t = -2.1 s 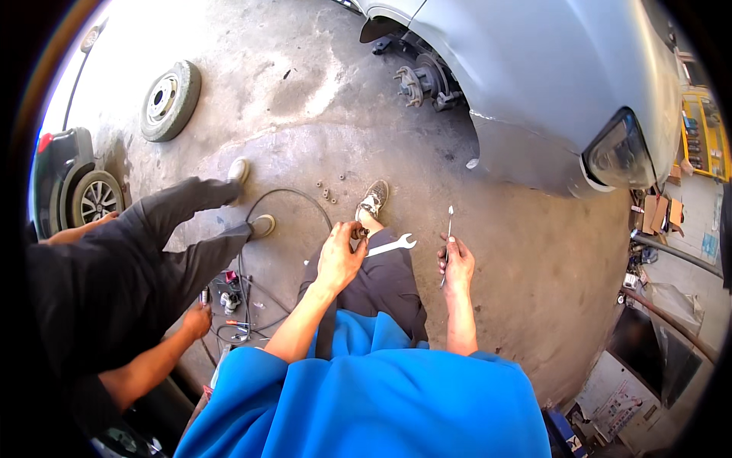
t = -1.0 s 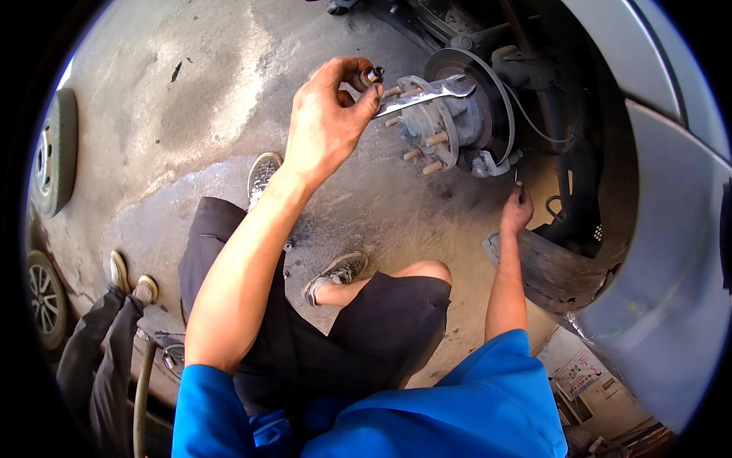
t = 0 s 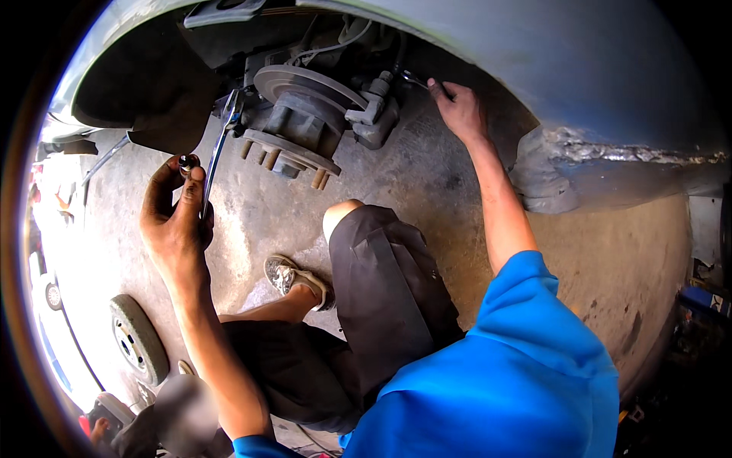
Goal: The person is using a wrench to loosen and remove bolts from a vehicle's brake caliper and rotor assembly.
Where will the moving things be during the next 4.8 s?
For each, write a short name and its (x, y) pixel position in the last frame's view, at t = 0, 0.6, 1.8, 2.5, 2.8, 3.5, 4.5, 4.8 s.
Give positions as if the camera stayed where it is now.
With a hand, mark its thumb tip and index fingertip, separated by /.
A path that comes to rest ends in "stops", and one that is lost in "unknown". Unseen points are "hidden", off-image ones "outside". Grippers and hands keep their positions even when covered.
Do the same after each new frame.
large silver open-end wrench: (214, 160) (247, 138) (228, 172) (254, 135) (252, 143) (254, 150) (172, 159) (158, 168)
small silver wrench: (428, 87) (421, 82) (435, 81) (448, 51) (432, 24) (427, 22) (442, 35) (436, 28)
short threaded bolt with washer: (189, 164) (208, 137) (183, 168) (208, 130) (207, 138) (205, 148) (136, 174) (124, 185)
left hand: (199, 167)/(186, 161) (221, 145)/(201, 134) (194, 173)/(180, 158) (220, 142)/(204, 130) (220, 148)/(201, 136) (217, 159)/(199, 144) (143, 177)/(130, 169) (130, 188)/(121, 182)
right hand: (430, 80)/(444, 98) (417, 77)/(433, 89) (431, 75)/(452, 88) (439, 71)/(450, 74) (419, 40)/(428, 33) (417, 38)/(427, 28) (422, 34)/(422, 40) (419, 28)/(419, 39)

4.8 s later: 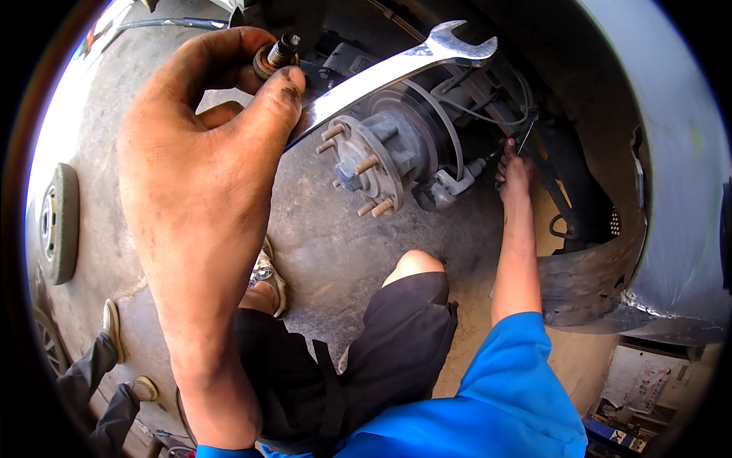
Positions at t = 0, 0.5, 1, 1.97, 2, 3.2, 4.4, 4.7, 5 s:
large silver open-end wrench: (349, 92) (352, 116) (360, 117) (371, 117) (364, 113) (358, 119) (357, 146) (328, 143) (329, 142)
small silver wrench: (520, 147) (522, 141) (521, 144) (525, 149) (523, 145) (506, 177) (490, 185) stops
short threaded bolt with washer: (277, 55) (282, 72) (293, 71) (318, 75) (309, 71) (306, 80) (314, 107) (277, 104) (276, 107)
left hand: (304, 69)/(258, 46) (316, 93)/(263, 58) (315, 94)/(272, 58) (346, 107)/(293, 69) (342, 105)/(289, 67) (328, 104)/(289, 72) (325, 128)/(303, 94) (288, 121)/(268, 89) (284, 126)/(272, 91)
right hand: (510, 138)/(502, 144) (508, 146)/(502, 147) (508, 148)/(505, 147) (512, 142)/(504, 146) (510, 141)/(503, 145) (497, 177)/(491, 189) (495, 188)/(495, 201) (497, 188)/(496, 198) (499, 184)/(500, 195)

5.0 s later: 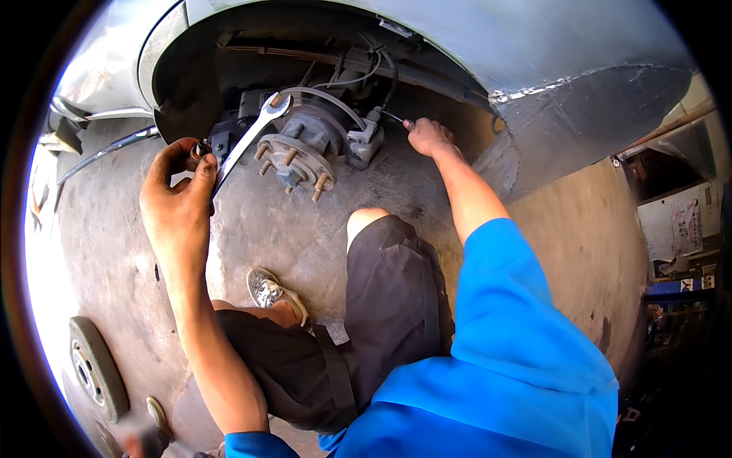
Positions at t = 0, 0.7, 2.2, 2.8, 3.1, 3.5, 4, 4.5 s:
large silver open-end wrench: (237, 152) (256, 165) (271, 170) (272, 165) (272, 164) (268, 171) (276, 161) (268, 166)
short threaded bolt with washer: (200, 150) (220, 157) (240, 157) (246, 154) (247, 154) (244, 160) (251, 152) (245, 155)
left hand: (208, 156)/(195, 145) (229, 163)/(216, 152) (248, 165)/(237, 152) (251, 161)/(240, 152) (254, 161)/(242, 154) (253, 165)/(241, 157) (253, 161)/(241, 155) (254, 159)/(243, 152)
right hand: (407, 121)/(417, 129) (404, 121)/(415, 130) (403, 123)/(411, 130) (408, 114)/(411, 109) (404, 120)/(405, 108) (402, 117)/(402, 106) (428, 115)/(430, 105) (402, 114)/(406, 108)

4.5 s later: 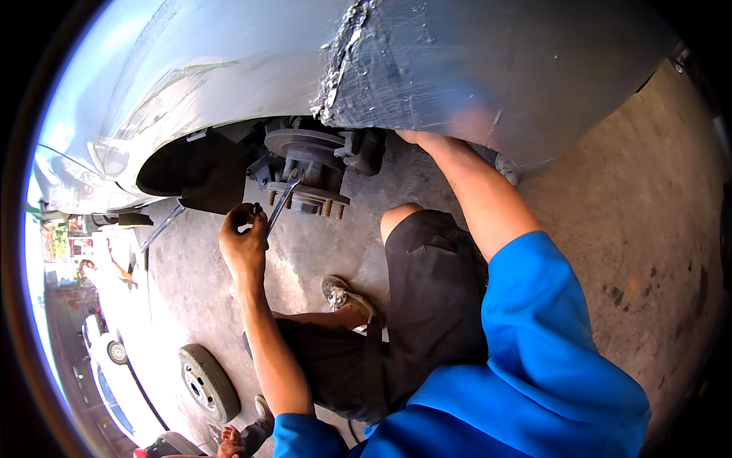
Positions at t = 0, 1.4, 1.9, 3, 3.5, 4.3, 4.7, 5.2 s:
large silver open-end wrench: (277, 211) (294, 204) (292, 207) (286, 211) (292, 210) (292, 204) stops
short threaded bolt with washer: (254, 211) (268, 203) (268, 207) (261, 209) (268, 205) (269, 198) stops
left hand: (261, 211)/(253, 208) (275, 207)/(267, 202) (271, 210)/(262, 206) (268, 212)/(259, 206) (273, 207)/(263, 201) (273, 203)/(266, 199) stops
right hand: (394, 100)/(399, 90) (396, 94)/(398, 91) (400, 97)/(400, 89) (396, 107)/(401, 95) (398, 106)/(401, 95) (432, 112)/(434, 102) (430, 115)/(433, 100) (443, 103)/(448, 84)

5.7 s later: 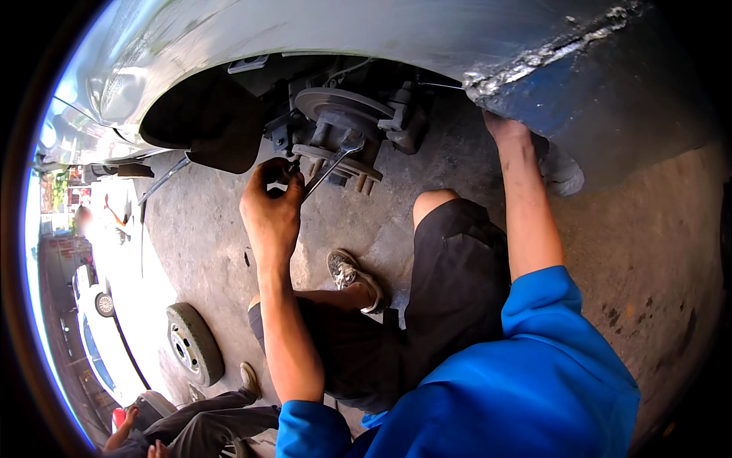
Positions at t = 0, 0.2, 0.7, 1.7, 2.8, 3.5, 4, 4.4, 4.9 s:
large silver open-end wrench: (320, 177) (318, 184) (306, 201) (314, 199) (294, 206) (302, 191) (308, 178) (317, 165) (326, 169)
small silver wrench: (448, 87) (456, 89) (456, 89) (457, 90) (465, 80) (466, 84) (465, 90) (464, 91) (481, 102)
short threaded bolt with washer: (292, 169) (289, 176) (274, 197) (281, 193) (261, 200) (268, 187) (275, 172) (286, 157) (293, 161)
left hand: (297, 173)/(286, 166) (294, 183)/(283, 175) (283, 206)/(271, 195) (287, 197)/(275, 187) (267, 208)/(255, 194) (272, 197)/(259, 184) (279, 181)/(267, 170) (291, 165)/(280, 154) (296, 169)/(285, 156)
right hand: (489, 82)/(494, 66) (517, 73)/(502, 65) (515, 74)/(503, 80) (514, 76)/(504, 82) (513, 78)/(503, 72) (513, 81)/(505, 74) stops

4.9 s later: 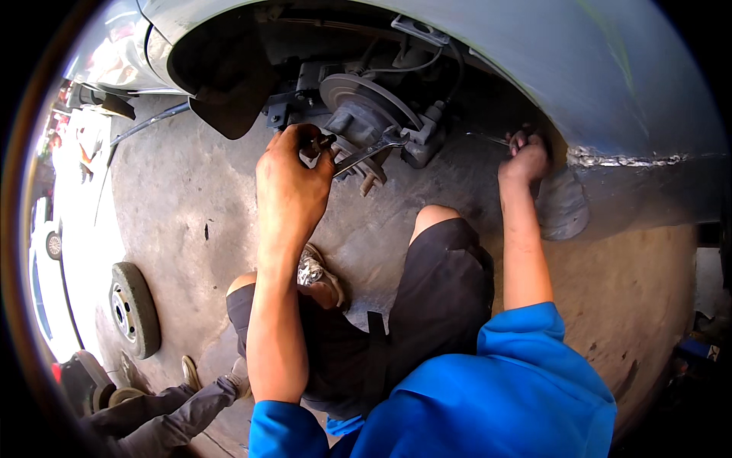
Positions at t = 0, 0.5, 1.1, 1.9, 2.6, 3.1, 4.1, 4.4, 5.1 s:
large silver open-end wrench: (355, 160) (359, 163) (369, 159) (359, 161) (362, 153) (364, 155) (355, 167) (354, 170) hidden
small silver wrench: (496, 140) (469, 54) (462, 48) (476, 50) (483, 50) (488, 55) (488, 147) (480, 141) (476, 151)
short threaded bolt with washer: (323, 142) (327, 146) (345, 137) (328, 143) (332, 135) (335, 137) (324, 149) (324, 153) hidden
left hand: (324, 151)/(314, 134) (329, 156)/(319, 141) (341, 152)/(328, 134) (327, 154)/(312, 138) (332, 145)/(316, 130) (334, 145)/(320, 130) (326, 159)/(311, 137) (325, 162)/(311, 139) unknown
right hand: (529, 132)/(525, 127) (457, 56)/(468, 52) (457, 47)/(462, 48) (463, 47)/(468, 55) (471, 46)/(479, 49) (479, 52)/(485, 53) (464, 95)/(467, 92) stops

